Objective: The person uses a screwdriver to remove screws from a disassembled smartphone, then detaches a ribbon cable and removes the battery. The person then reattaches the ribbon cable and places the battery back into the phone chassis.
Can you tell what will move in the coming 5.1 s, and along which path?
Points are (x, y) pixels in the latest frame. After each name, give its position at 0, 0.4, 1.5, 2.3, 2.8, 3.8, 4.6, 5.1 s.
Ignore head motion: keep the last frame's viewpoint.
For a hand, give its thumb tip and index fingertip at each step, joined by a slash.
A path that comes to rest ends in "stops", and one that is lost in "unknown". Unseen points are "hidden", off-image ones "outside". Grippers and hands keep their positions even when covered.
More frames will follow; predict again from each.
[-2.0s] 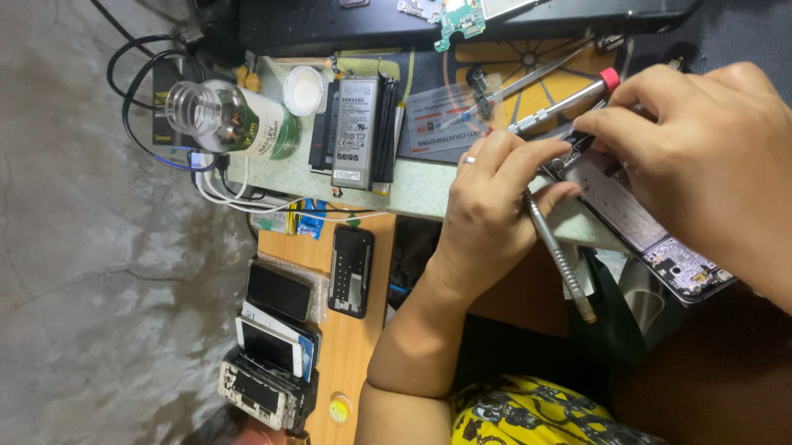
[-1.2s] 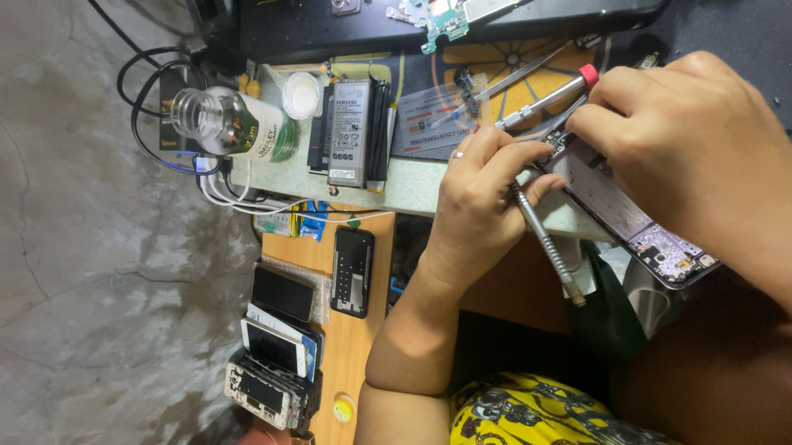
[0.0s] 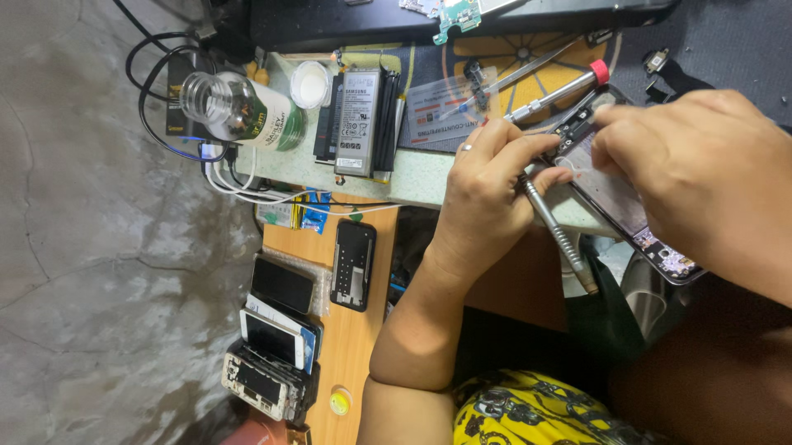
metal precision knife: (558, 234) (546, 232) (409, 209) (491, 204) (493, 217) (508, 248) (510, 237) (537, 245)
opened smartphone chassis: (627, 188) (630, 188) (619, 180) (608, 188) (611, 195) (603, 193) stops
left hand: (568, 176)/(553, 140) (554, 176)/(555, 146) (431, 185)/(480, 179) (538, 176)/(533, 161) (546, 194)/(545, 177) (559, 205)/(557, 191) (551, 201)/(548, 185) (558, 214)/(564, 193)
right hand: (621, 170)/(609, 151) (630, 208)/(621, 192) (586, 232)/(585, 152) (567, 254)/(556, 182) (573, 253)/(561, 186) (570, 252)/(571, 193) (569, 258)/(564, 188) (574, 253)/(578, 195)

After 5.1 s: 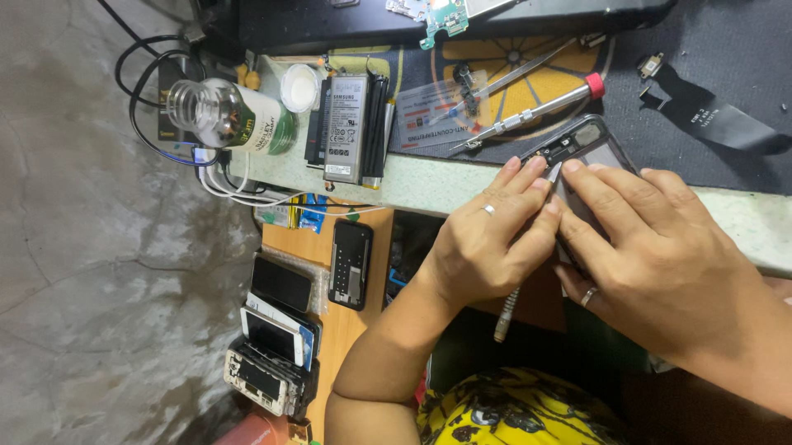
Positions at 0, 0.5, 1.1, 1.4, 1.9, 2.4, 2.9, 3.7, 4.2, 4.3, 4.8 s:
metal precision knife: (526, 253) (507, 244) (533, 249) (545, 250) (558, 248) (560, 243) (492, 240) (488, 251) (489, 251) (496, 252) (503, 199)
left hand: (549, 222)/(553, 201) (544, 207)/(544, 192) (566, 214)/(574, 186) (568, 216)/(578, 190) (576, 208)/(580, 183) (581, 207)/(574, 197) (542, 205)/(545, 187) (526, 212)/(531, 202) (530, 216)/(533, 202) (533, 213)/(533, 198) (546, 191)/(537, 174)
right hand: (566, 260)/(569, 202) (569, 263)/(560, 194) (575, 286)/(582, 201) (581, 287)/(584, 200) (585, 283)/(591, 200) (589, 289)/(587, 200) (574, 281)/(588, 212) stops

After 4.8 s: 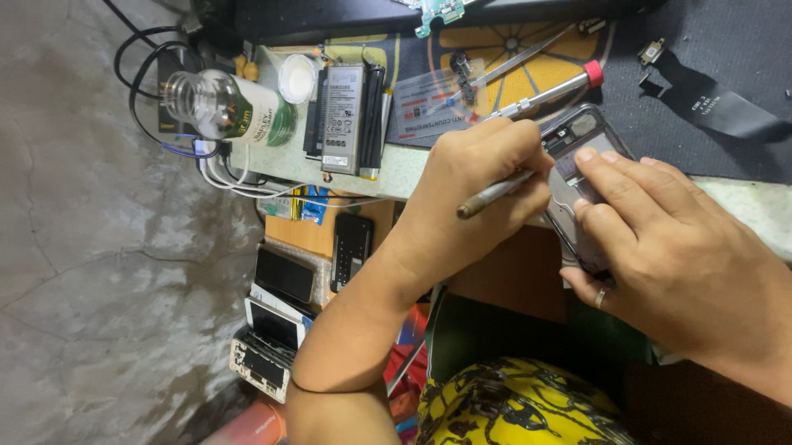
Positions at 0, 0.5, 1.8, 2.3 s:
metal precision knife: (504, 188) (540, 255) (540, 249) (511, 184)
opened smartphone chassis: (589, 188) (588, 189) (590, 184) (632, 211)
left hand: (548, 180)/(539, 163) (553, 213)/(552, 196) (554, 209)/(555, 192) (560, 175)/(556, 166)
right hand: (572, 268)/(588, 199) (574, 265)/(585, 200) (575, 263)/(589, 195) (619, 187)/(617, 152)

